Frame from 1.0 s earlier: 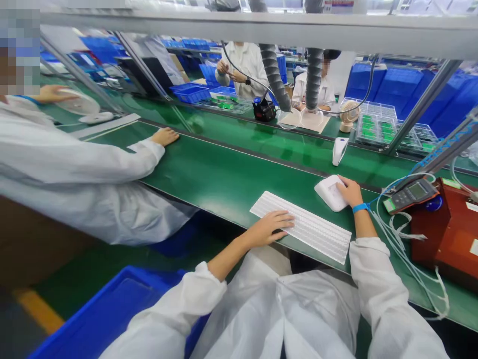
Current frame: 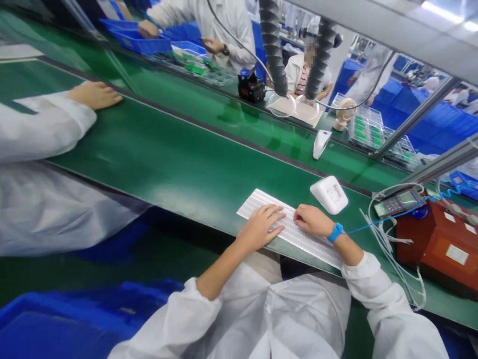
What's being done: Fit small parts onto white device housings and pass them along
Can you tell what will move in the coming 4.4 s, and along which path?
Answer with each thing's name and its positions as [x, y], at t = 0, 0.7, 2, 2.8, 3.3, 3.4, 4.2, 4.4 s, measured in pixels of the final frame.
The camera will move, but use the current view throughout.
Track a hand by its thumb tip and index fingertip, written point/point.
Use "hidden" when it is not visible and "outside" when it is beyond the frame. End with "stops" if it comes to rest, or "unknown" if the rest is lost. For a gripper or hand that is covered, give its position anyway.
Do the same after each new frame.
left hand: [284, 226]/[287, 216] [302, 206]/[305, 196] [319, 192]/[322, 183] [322, 191]/[323, 182] [318, 192]/[324, 181] [318, 192]/[324, 181] [317, 193]/[321, 183] [317, 192]/[320, 183]
right hand: [297, 221]/[295, 222] [332, 190]/[332, 191] [324, 189]/[325, 189] [322, 185]/[324, 186] [295, 221]/[291, 224] [296, 220]/[292, 224] [339, 209]/[339, 211] [340, 210]/[339, 212]

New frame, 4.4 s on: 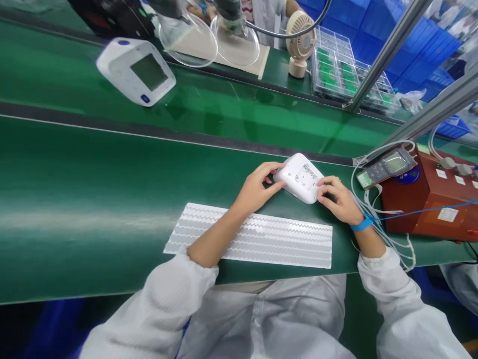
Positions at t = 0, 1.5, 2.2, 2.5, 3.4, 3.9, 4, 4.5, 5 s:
left hand: [284, 182]/[285, 168] [285, 180]/[289, 165] [285, 178]/[292, 161] [285, 178]/[292, 160] [284, 179]/[291, 162] [283, 180]/[287, 166] stops
right hand: [319, 197]/[318, 199] [315, 194]/[316, 195] [269, 231]/[273, 234] [269, 231]/[271, 233] [284, 218]/[280, 222] [327, 185]/[327, 187] [326, 185]/[327, 187] [325, 184]/[325, 186] [328, 180]/[326, 181]

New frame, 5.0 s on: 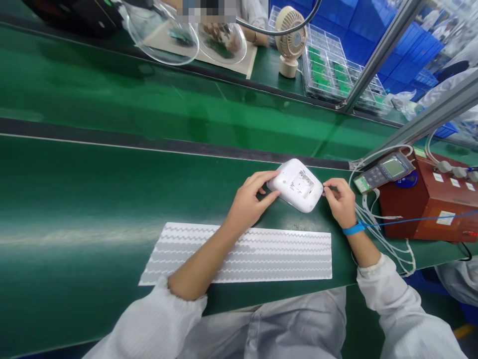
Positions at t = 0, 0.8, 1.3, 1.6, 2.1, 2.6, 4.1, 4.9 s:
left hand: [277, 190]/[281, 175] [285, 193]/[284, 175] [276, 193]/[278, 176] [276, 192]/[279, 177] [276, 192]/[278, 176] [276, 192]/[279, 176] [280, 187]/[288, 169] [286, 198]/[288, 182]
right hand: [326, 187]/[323, 188] [323, 192]/[323, 190] [320, 188]/[321, 193] [320, 188]/[320, 193] [319, 189]/[320, 192] [319, 190]/[325, 188] [265, 242]/[268, 244] [317, 178]/[315, 178]

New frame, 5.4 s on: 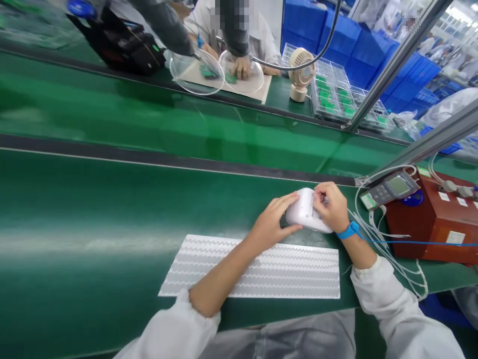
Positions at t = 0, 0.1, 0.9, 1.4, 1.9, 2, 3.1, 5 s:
white plastic device housing: [308, 210] [307, 208] [304, 207] [309, 209] [316, 212] [317, 214] [297, 191] [300, 134]
left hand: [301, 225]/[301, 197] [301, 226]/[301, 197] [301, 226]/[302, 198] [300, 226]/[300, 197] [300, 223]/[301, 195] [299, 223]/[303, 198] [273, 198]/[278, 184] [235, 266]/[227, 243]
right hand: [316, 195]/[315, 196] [316, 195]/[313, 196] [314, 197]/[307, 197] [320, 198]/[307, 197] [327, 198]/[320, 192] [324, 205]/[321, 199] [306, 193]/[319, 175] [290, 238]/[283, 231]

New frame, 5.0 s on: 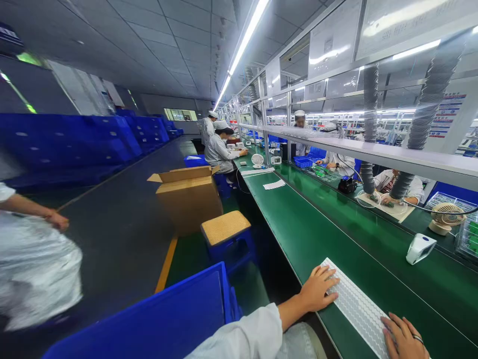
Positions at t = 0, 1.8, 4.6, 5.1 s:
left hand: [338, 300]/[341, 282] [311, 251]/[307, 242] unknown
right hand: [383, 330]/[378, 321] outside outside outside

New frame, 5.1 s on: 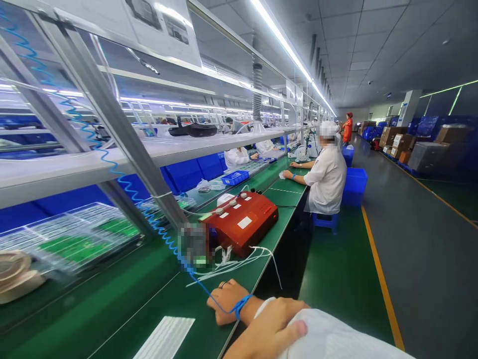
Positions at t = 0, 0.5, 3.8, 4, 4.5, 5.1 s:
white plastic device housing: hidden hidden [74, 339] outside outside outside
right hand: [211, 318]/[217, 309] [204, 311]/[209, 308] outside/[25, 346] outside outside outside

